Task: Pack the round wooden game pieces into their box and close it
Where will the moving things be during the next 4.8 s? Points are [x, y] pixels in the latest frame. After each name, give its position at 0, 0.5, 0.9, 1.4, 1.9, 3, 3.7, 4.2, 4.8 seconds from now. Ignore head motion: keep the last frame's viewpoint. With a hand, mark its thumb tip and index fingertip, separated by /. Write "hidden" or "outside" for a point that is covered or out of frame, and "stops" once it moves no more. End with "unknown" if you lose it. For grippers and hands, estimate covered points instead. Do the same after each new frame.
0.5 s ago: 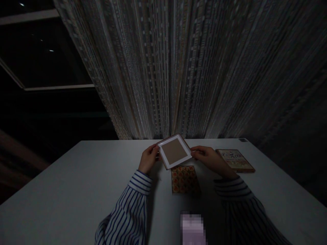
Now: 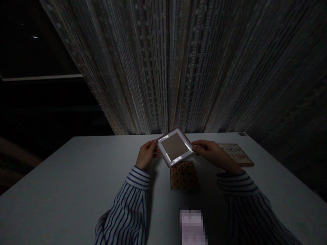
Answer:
printed Chinese chess box lid: [175, 147] [173, 145] [174, 143] [174, 142] [175, 144] [174, 144] [174, 142] [174, 141] [175, 137]
left hand: [158, 140]/[160, 143] [156, 140]/[157, 140] [157, 139]/[158, 138] [157, 140]/[158, 140] [156, 140]/[158, 141] [157, 142]/[156, 141] [157, 140]/[156, 138] [156, 139]/[154, 133] [168, 149]/[167, 140]
right hand: [193, 148]/[189, 147] [192, 147]/[187, 145] [191, 147]/[188, 146] [192, 148]/[189, 144] [194, 149]/[189, 142] [199, 147]/[190, 141] [193, 146]/[190, 140] [193, 146]/[190, 137] [192, 144]/[191, 133]

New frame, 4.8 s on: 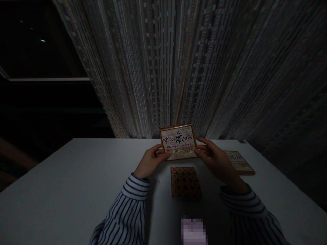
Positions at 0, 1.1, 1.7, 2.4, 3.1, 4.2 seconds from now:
printed Chinese chess box lid: [178, 142] [196, 155] [196, 157] [187, 163] [184, 168] [185, 172]
left hand: [172, 154]/[170, 145] [184, 169]/[180, 145] [185, 176]/[182, 147] [179, 183]/[172, 160] [177, 187]/[169, 166] [177, 190]/[173, 172]
right hand: [196, 150]/[195, 139] [207, 178]/[212, 158] [210, 180]/[213, 164] [204, 185]/[203, 170] [202, 187]/[197, 172] [202, 188]/[198, 177]

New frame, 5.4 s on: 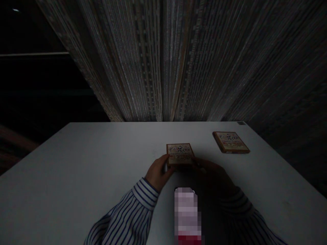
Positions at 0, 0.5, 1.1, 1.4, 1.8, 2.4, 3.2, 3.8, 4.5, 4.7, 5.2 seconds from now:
left hand: [172, 168]/[170, 155] [172, 170]/[170, 157] [172, 171]/[171, 159] [171, 172]/[171, 159] [171, 173]/[171, 159] [171, 173]/[171, 159] [170, 170]/[171, 160] [169, 171]/[171, 161] [169, 172]/[171, 161] [169, 172]/[170, 161] [179, 162]/[176, 150]
right hand: [195, 165]/[190, 158] [195, 168]/[190, 160] [194, 170]/[191, 164] [195, 172]/[191, 166] [192, 183]/[190, 157] [192, 181]/[188, 158] [195, 169]/[188, 161] [193, 170]/[188, 163] [192, 169]/[188, 163] [189, 168]/[185, 161] [187, 168]/[185, 163]

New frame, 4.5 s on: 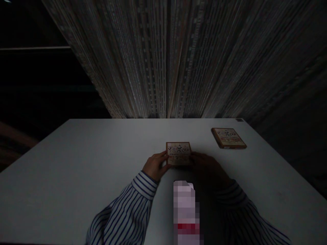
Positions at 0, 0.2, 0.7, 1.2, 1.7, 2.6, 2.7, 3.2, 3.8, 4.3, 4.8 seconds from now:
left hand: [169, 166]/[171, 156] [169, 165]/[170, 156] [179, 157]/[176, 145] [180, 157]/[176, 145] [178, 157]/[176, 145] [176, 150]/[177, 142] [176, 150]/[178, 143] [177, 150]/[175, 141] [168, 149]/[168, 143] [166, 152]/[168, 155] [167, 152]/[170, 156]
right hand: [191, 162]/[187, 157] [188, 162]/[184, 156] [187, 162]/[184, 157] [186, 158]/[182, 151] [182, 151]/[177, 143] [182, 151]/[179, 142] [182, 151]/[180, 142] [182, 154]/[185, 144] [189, 160]/[187, 153] [190, 154]/[189, 154] [190, 154]/[190, 155]

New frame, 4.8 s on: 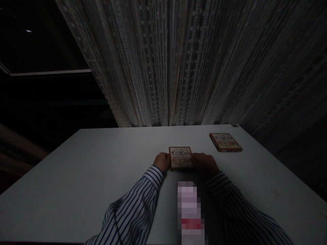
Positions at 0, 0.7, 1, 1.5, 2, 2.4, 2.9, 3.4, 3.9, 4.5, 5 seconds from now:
left hand: [170, 156]/[173, 161] [170, 156]/[169, 154] [171, 154]/[168, 152] [172, 155]/[170, 151] [172, 155]/[169, 152] [171, 155]/[169, 152] [172, 155]/[168, 152] [171, 155]/[167, 153] [170, 155]/[172, 155] stops

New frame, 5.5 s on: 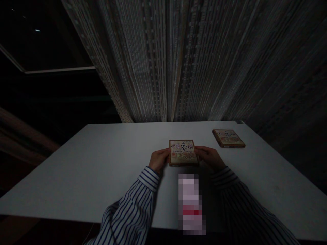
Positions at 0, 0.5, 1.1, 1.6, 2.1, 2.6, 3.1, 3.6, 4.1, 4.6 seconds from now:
printed Chinese chess box lid: [183, 152] [186, 152] [193, 153] [198, 154] [205, 156] [211, 157] [219, 158] [226, 161] [233, 161] [240, 163]
left hand: [171, 149]/[173, 149] [175, 149]/[176, 150] [181, 149]/[183, 151] [186, 150]/[189, 153] [192, 153]/[194, 153] [199, 154]/[201, 155] [209, 156]/[208, 157] [215, 158]/[215, 158] [224, 159]/[222, 160] [228, 162]/[226, 163]
right hand: [194, 150]/[192, 149] [198, 150]/[195, 149] [204, 151]/[201, 149] [210, 152]/[207, 150] [217, 153]/[212, 152] [224, 155]/[219, 154] [232, 156]/[226, 155] [239, 158]/[232, 156] [245, 159]/[238, 157] [254, 163]/[249, 161]

